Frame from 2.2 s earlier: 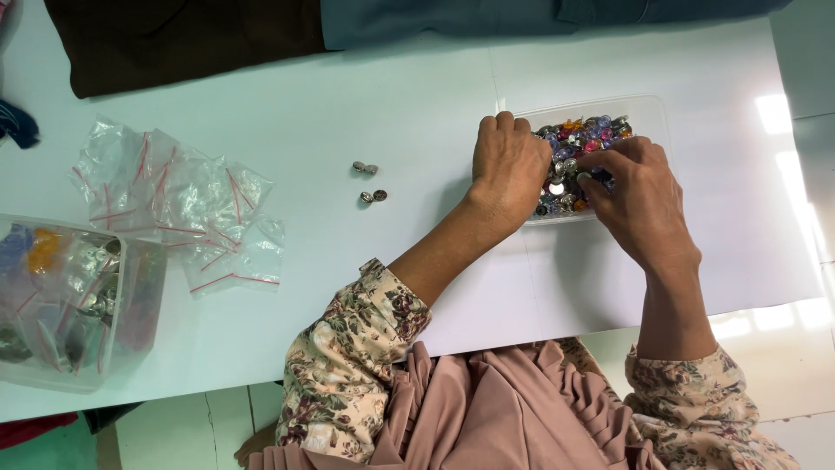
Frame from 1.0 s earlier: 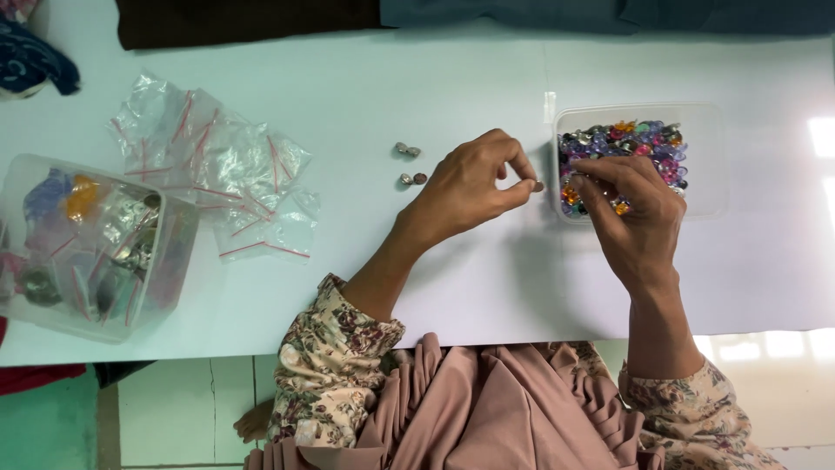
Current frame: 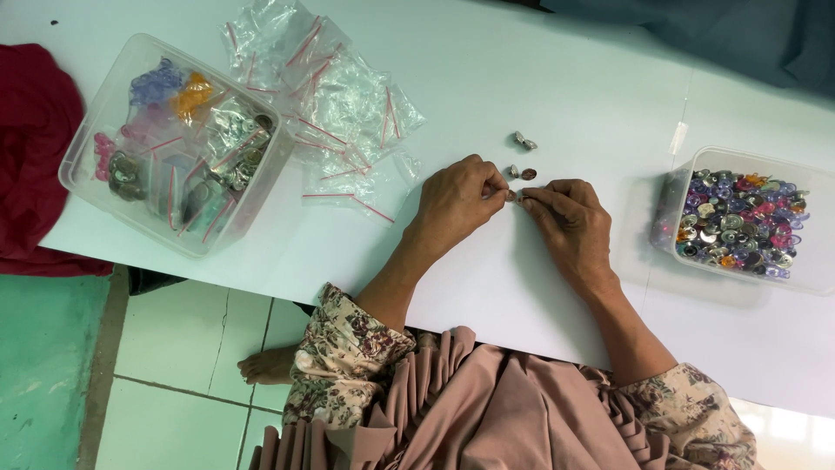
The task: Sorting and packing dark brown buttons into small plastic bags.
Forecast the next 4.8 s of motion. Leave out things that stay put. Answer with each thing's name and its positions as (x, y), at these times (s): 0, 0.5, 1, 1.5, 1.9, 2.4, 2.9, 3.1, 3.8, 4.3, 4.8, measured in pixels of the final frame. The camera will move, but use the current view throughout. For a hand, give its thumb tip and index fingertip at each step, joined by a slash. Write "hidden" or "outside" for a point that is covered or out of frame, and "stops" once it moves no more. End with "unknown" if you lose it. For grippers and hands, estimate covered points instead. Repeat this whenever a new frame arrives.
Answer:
round silver button: hidden hidden hidden hidden hidden (732, 220) (739, 220) (640, 225) (503, 221) stops
round silver button: hidden hidden hidden hidden hidden (754, 226) (748, 223) (700, 232) (520, 222) stops
left hand: (503, 193)/(495, 190) (503, 193)/(502, 182) (635, 220)/(647, 211) (683, 211)/(689, 216) (680, 212)/(678, 215) (747, 216)/(736, 224) (759, 217)/(736, 226) (652, 221)/(657, 222) (501, 223)/(498, 215) (565, 220)/(565, 207) (668, 211)/(681, 227)
right hand: (529, 201)/(528, 193) (535, 201)/(535, 188) (645, 263)/(647, 250) (777, 231)/(777, 217) (739, 228)/(740, 219) (782, 221)/(767, 222) (777, 222)/(761, 227) (719, 233)/(708, 230) (529, 220)/(532, 218) (586, 231)/(582, 222) (747, 241)/(751, 224)

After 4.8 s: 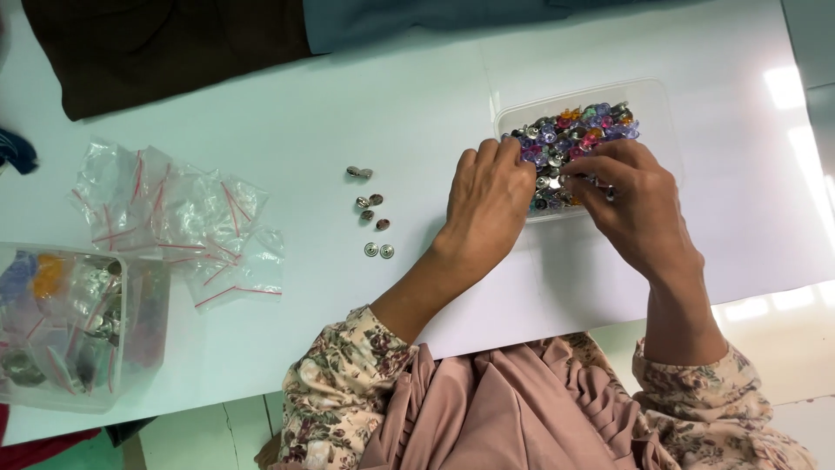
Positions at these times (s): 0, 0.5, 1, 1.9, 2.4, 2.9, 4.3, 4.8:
dark brown metal-backed button: hidden hidden hidden (533, 165) (449, 150) (346, 145) (298, 190) (298, 190)
dark brown metal-backed button: hidden hidden hidden hidden (472, 144) (355, 149) (341, 154) (341, 154)
left hand: (499, 183)/(517, 193) (513, 172)/(526, 176) (533, 166)/(545, 170) (529, 177)/(552, 141) (452, 167)/(453, 125) (350, 157)/(343, 127) (211, 332)/(208, 319) (202, 343)/(195, 312)
right hand: (571, 183)/(567, 167) (566, 167)/(563, 162) (555, 181)/(561, 167) (572, 184)/(561, 172) (480, 143)/(476, 137) (362, 147)/(357, 142) (262, 309)/(264, 303) (281, 300)/(286, 299)

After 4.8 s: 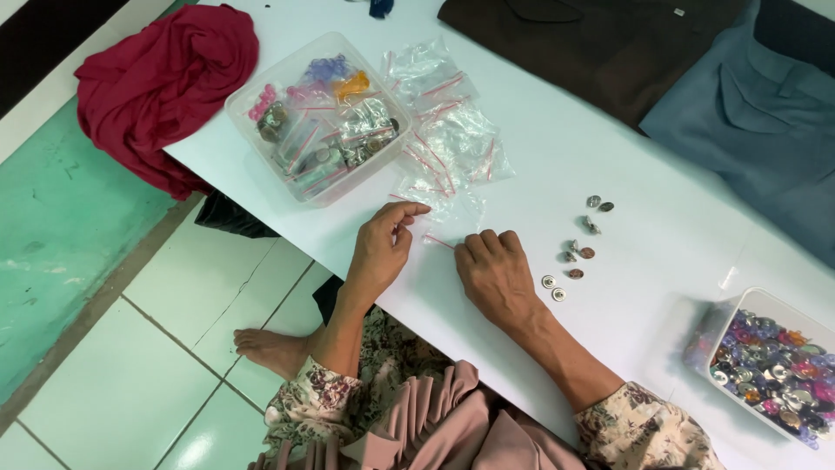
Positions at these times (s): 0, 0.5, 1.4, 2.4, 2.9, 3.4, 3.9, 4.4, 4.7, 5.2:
small clear zip bag with red seal: (455, 219) (584, 194) (604, 201) (607, 197) (612, 185) (606, 177) (617, 169) (609, 161) (595, 173) (606, 175)
left hand: (403, 230)/(425, 207) (584, 195)/(584, 192) (615, 206)/(605, 196) (607, 203)/(597, 196) (616, 200)/(608, 181) (615, 203)/(626, 149) (616, 172)/(630, 124) (603, 176)/(597, 181) (596, 179)/(588, 185) (599, 188)/(634, 126)
right hand: (465, 255)/(466, 257) (609, 209)/(608, 204) (605, 206)/(615, 201) (607, 196)/(614, 200) (610, 193)/(618, 191) (607, 199)/(615, 182) (638, 185)/(634, 169) (623, 187)/(613, 172) (618, 196)/(615, 170) (615, 194)/(616, 191)

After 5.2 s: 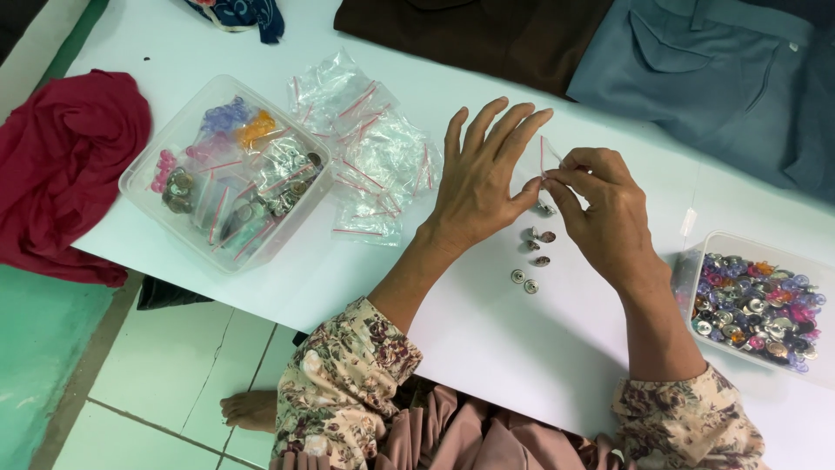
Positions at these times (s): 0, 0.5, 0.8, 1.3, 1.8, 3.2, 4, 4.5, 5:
small clear zip bag with red seal: (539, 159) (550, 157) (546, 163) (544, 160) (546, 163) (526, 167) (528, 174) stops
dark brown metal-backed button: hidden hidden hidden hidden hidden (546, 184) (556, 158) hidden hidden
dark brown metal-backed button: hidden hidden hidden hidden hidden (553, 186) (566, 157) hidden hidden
left hand: (534, 176)/(548, 109) (561, 181)/(554, 117) (564, 182)/(549, 121) (563, 180)/(547, 120) (567, 177)/(545, 130) (547, 181)/(525, 140) (551, 191)/(530, 150) stops
right hand: (551, 181)/(551, 177) (552, 174)/(554, 155) (533, 191)/(546, 157) (529, 195)/(549, 146) (555, 183)/(554, 150) (550, 190)/(543, 180) (559, 167)/(558, 145) (557, 204)/(553, 188) (547, 208)/(563, 217)

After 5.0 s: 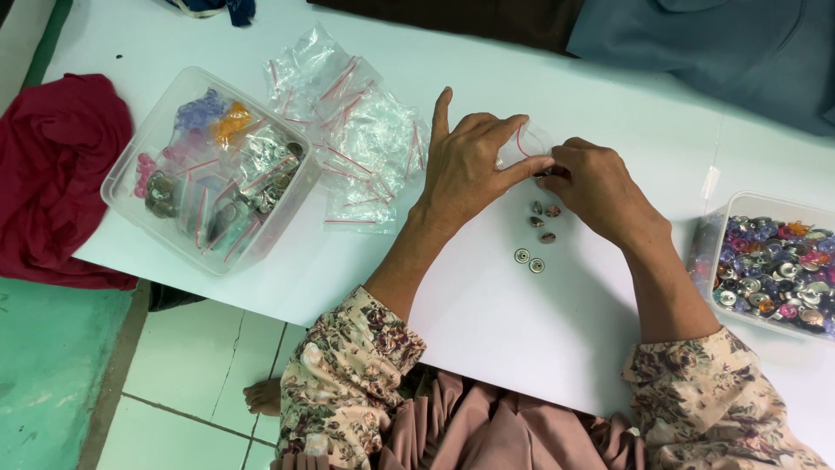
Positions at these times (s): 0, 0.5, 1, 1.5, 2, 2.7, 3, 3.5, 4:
small clear zip bag with red seal: (523, 146) (524, 150) (527, 152) (529, 152) (533, 159) (536, 161) (524, 148) (531, 154) (543, 167)
dark brown metal-backed button: (541, 180) (562, 143) hidden hidden hidden hidden hidden hidden hidden
dark brown metal-backed button: (549, 181) (570, 142) hidden hidden hidden hidden hidden hidden hidden
dark brown metal-backed button: (536, 222) (536, 222) (536, 222) (536, 222) (536, 222) (536, 222) (536, 222) (541, 227) (581, 178)
dark brown metal-backed button: (548, 238) (548, 238) (548, 238) (548, 238) (548, 238) (548, 238) (548, 238) (545, 233) (588, 182)
left hand: (550, 164)/(523, 120) (550, 168)/(523, 125) (554, 172)/(530, 129) (555, 170)/(529, 133) (556, 177)/(532, 136) (561, 182)/(540, 140) (550, 167)/(527, 128) (554, 175)/(533, 139) (564, 194)/(550, 148)
right hand: (548, 182)/(566, 190) (572, 149)/(568, 139) (578, 144)/(569, 131) (552, 214)/(534, 202) (558, 204)/(550, 199) (583, 167)/(578, 158) (559, 240)/(536, 211) (545, 233)/(538, 234) (591, 185)/(581, 178)

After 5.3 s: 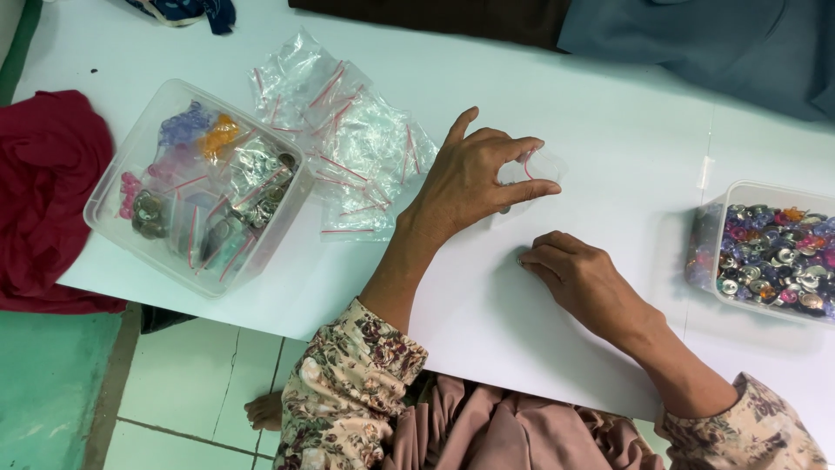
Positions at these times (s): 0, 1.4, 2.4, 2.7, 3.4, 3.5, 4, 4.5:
small clear zip bag with red seal: (528, 171) (537, 159) (558, 157) (557, 160) (546, 175) (550, 173) (555, 161) (555, 156)
left hand: (555, 191)/(539, 144) (561, 178)/(535, 131) (553, 181)/(540, 171) (546, 184)/(533, 164) (543, 188)/(542, 148) (550, 181)/(543, 160) (548, 182)/(529, 167) (555, 177)/(535, 174)
right hand: (532, 266)/(525, 260) (528, 194)/(533, 187) (568, 184)/(585, 136) (566, 186)/(588, 131) (558, 186)/(566, 148) (559, 183)/(563, 163) (564, 181)/(571, 176) (565, 182)/(569, 175)

